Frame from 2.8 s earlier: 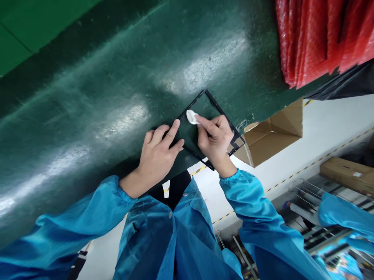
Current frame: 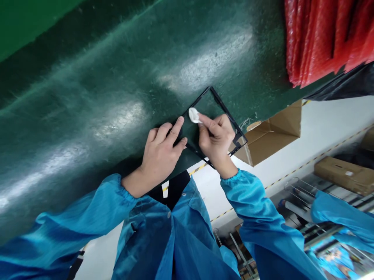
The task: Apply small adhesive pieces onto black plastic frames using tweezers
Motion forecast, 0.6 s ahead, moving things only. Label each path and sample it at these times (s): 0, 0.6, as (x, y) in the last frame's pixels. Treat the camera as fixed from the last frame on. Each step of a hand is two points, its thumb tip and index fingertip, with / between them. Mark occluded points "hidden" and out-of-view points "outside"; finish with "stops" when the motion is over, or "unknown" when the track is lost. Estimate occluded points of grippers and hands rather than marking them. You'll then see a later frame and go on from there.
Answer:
folded white wipe: (194, 115) (203, 106)
right hand: (206, 121)/(200, 114) (212, 115)/(206, 106)

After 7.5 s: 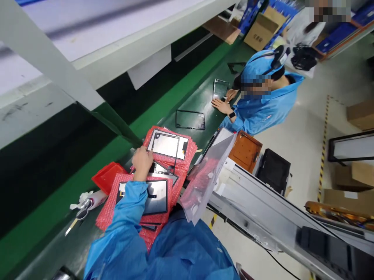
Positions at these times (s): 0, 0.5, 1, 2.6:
black plastic frame: (163, 153) (163, 154) (159, 152) (112, 211)
left hand: (154, 152)/(148, 149) (153, 154)/(149, 152) (125, 188)/(124, 185) (126, 250)/(101, 236)

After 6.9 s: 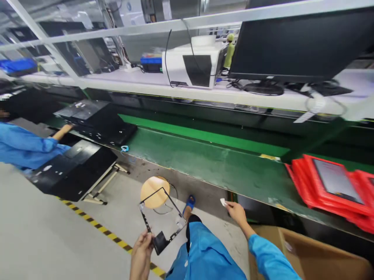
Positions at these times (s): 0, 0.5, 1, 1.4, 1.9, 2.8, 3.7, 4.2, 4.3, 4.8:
black plastic frame: (162, 220) (166, 161) (169, 155) (172, 150) (169, 155) stops
folded white wipe: (223, 202) (198, 154) stops
black metal tweezers: hidden (201, 158) (200, 158) (184, 148) (167, 148) (166, 149) (168, 147) (174, 144) (174, 144) (181, 143)
left hand: (148, 230)/(150, 230) (154, 164)/(154, 167) (164, 153)/(164, 155) (165, 153)/(166, 154) (160, 149)/(161, 149) (165, 146)/(167, 145) stops
right hand: (224, 207)/(226, 205) (197, 157)/(200, 157) (197, 157)/(204, 160) (181, 147)/(183, 149) (166, 148)/(167, 148) (167, 150)/(167, 149) (168, 147)/(169, 146) (174, 144)/(175, 143) (174, 144)/(175, 144) (180, 142)/(181, 142)

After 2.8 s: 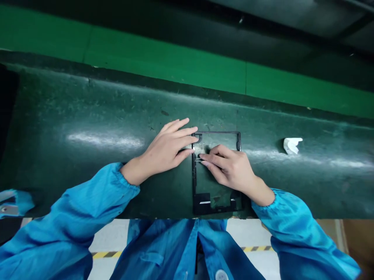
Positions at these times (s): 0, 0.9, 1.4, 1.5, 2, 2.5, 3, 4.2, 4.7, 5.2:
black metal tweezers: (202, 159) (202, 149) (223, 135) (224, 135) (256, 130) (256, 130) (212, 138) (208, 138) stops
left hand: (194, 150)/(198, 141) (188, 147)/(199, 132) (196, 156)/(200, 131) (195, 156)/(200, 131) (194, 156)/(198, 134) (193, 156)/(198, 135) (193, 155)/(198, 134) (195, 157)/(195, 149) (194, 157)/(195, 150) (197, 161)/(196, 149)
right hand: (206, 163)/(200, 156) (208, 153)/(204, 145) (227, 139)/(226, 133) (228, 139)/(226, 133) (250, 129)/(250, 125) (252, 129)/(249, 127) (219, 143)/(218, 136) (214, 142)/(213, 138) (213, 141)/(216, 143) (213, 144)/(216, 143)

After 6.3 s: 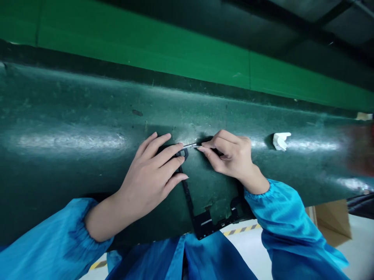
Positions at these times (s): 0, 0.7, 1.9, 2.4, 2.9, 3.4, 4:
left hand: (184, 171)/(184, 159) (185, 172)/(184, 159) (185, 173)/(184, 160) (186, 174)/(184, 161) (185, 174)/(183, 160) (188, 180)/(184, 161) (189, 181)/(183, 161)

